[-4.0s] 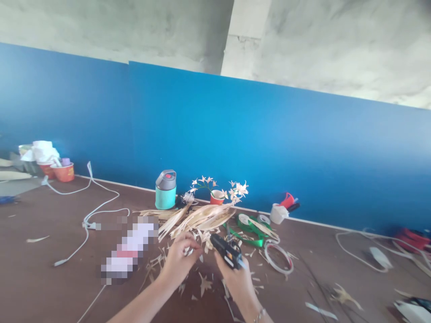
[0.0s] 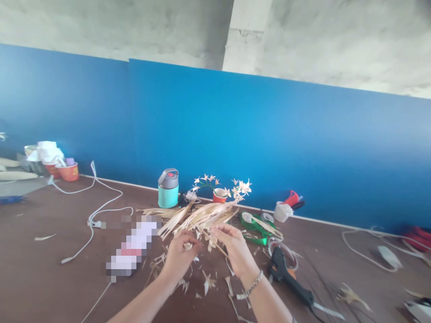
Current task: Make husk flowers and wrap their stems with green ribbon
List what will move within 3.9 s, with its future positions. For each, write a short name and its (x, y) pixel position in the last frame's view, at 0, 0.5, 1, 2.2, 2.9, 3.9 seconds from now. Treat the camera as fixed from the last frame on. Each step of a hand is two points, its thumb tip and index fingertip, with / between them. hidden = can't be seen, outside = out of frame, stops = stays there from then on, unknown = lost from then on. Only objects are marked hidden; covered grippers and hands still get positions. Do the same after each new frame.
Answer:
left hand: (201, 243)/(199, 248) (201, 246)/(201, 250) (201, 246)/(201, 252) (202, 249)/(202, 255) stops

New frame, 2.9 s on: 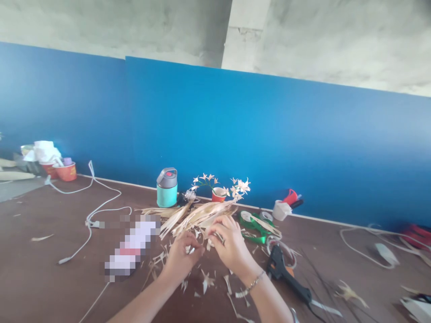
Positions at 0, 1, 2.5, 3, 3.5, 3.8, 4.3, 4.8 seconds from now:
left hand: (202, 249)/(201, 255) (202, 250)/(200, 256) (196, 240)/(199, 244) (199, 242)/(201, 246) stops
right hand: (215, 236)/(209, 237) (215, 235)/(209, 238) (274, 251)/(275, 243) (217, 245)/(216, 252) (209, 252)/(214, 259) (209, 252)/(213, 258) (208, 250)/(210, 257) (207, 249)/(210, 257)

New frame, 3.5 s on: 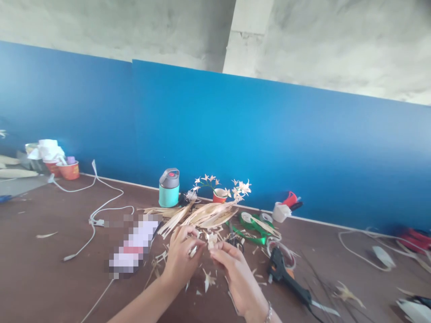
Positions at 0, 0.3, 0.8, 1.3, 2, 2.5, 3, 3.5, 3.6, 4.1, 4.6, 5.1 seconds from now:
right hand: (211, 252)/(215, 258) (211, 251)/(215, 257) (210, 249)/(212, 256) (209, 248)/(212, 257) (208, 249)/(210, 256) (261, 266)/(256, 257) (261, 258)/(257, 250) (208, 241)/(210, 249) (208, 241)/(210, 249) (210, 244)/(210, 252) stops

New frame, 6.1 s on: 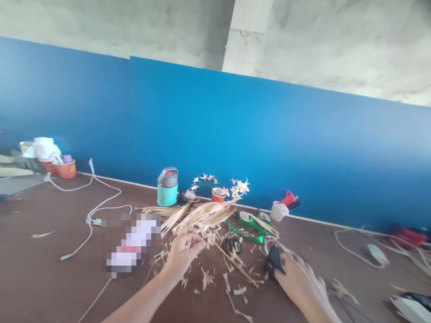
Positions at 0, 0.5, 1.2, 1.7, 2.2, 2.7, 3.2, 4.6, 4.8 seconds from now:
black hot glue gun: (276, 264) (280, 254) (218, 257) (219, 258) (219, 258) (219, 258) (219, 259) (233, 262) (244, 254)
small husk flower on a thin stem: (206, 240) (205, 237) (202, 239) (202, 240) (202, 240) (202, 240) (202, 240) (203, 249) (199, 233)
left hand: (204, 242)/(203, 246) (203, 239)/(202, 243) (203, 241)/(203, 246) (203, 243)/(203, 246) (204, 243)/(203, 247) (204, 244)/(203, 247) (205, 243)/(204, 247) (201, 249)/(202, 254) (199, 235)/(199, 239)
right hand: (281, 270)/(278, 259) (284, 264)/(283, 254) (217, 264)/(217, 268) (217, 263)/(218, 269) (218, 265)/(217, 268) (218, 264)/(218, 269) (217, 264)/(218, 268) (230, 269)/(231, 269) (257, 267)/(251, 261)

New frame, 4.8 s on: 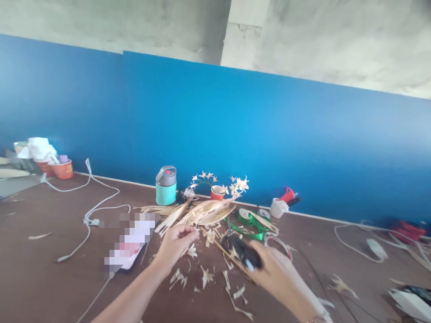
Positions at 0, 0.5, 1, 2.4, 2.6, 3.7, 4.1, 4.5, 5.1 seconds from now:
black hot glue gun: (244, 252) (276, 261) (281, 267) stops
small husk flower on a thin stem: (199, 231) (202, 233) (201, 233) (203, 236) (204, 234) (207, 236) stops
left hand: (198, 233)/(198, 238) (202, 235)/(201, 238) (201, 235)/(200, 239) (202, 236)/(197, 243) (205, 239)/(199, 244) (206, 245)/(201, 252) stops
right hand: (256, 265)/(251, 258) (284, 272)/(283, 260) (210, 247)/(208, 248) (212, 236)/(206, 238) (215, 233)/(207, 234) (216, 233)/(208, 230) stops

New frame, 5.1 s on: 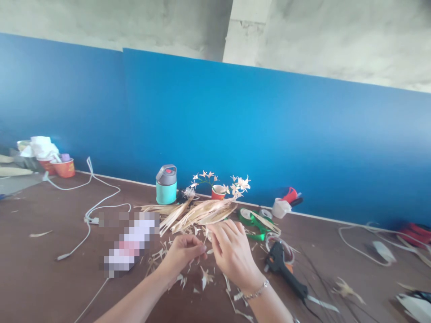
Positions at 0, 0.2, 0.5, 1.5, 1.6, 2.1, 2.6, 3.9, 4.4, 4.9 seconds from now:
small husk flower on a thin stem: (207, 236) (208, 233) (205, 232) (205, 239) (205, 239) (204, 240) (205, 241) (202, 232) stops
left hand: (208, 246)/(201, 254) (207, 244)/(203, 252) (204, 240)/(201, 245) (200, 242)/(202, 246) (200, 242)/(202, 246) (199, 241)/(201, 249) (198, 241)/(203, 247) (202, 239)/(203, 241) (201, 238)/(202, 242) (199, 237)/(201, 241)
right hand: (216, 234)/(206, 228) (215, 234)/(211, 225) (219, 229)/(216, 228) (206, 242)/(205, 242) (206, 241)/(205, 242) (205, 243)/(205, 242) (204, 244)/(205, 242) (202, 239)/(202, 233) (219, 229)/(218, 225) (221, 221)/(222, 230)

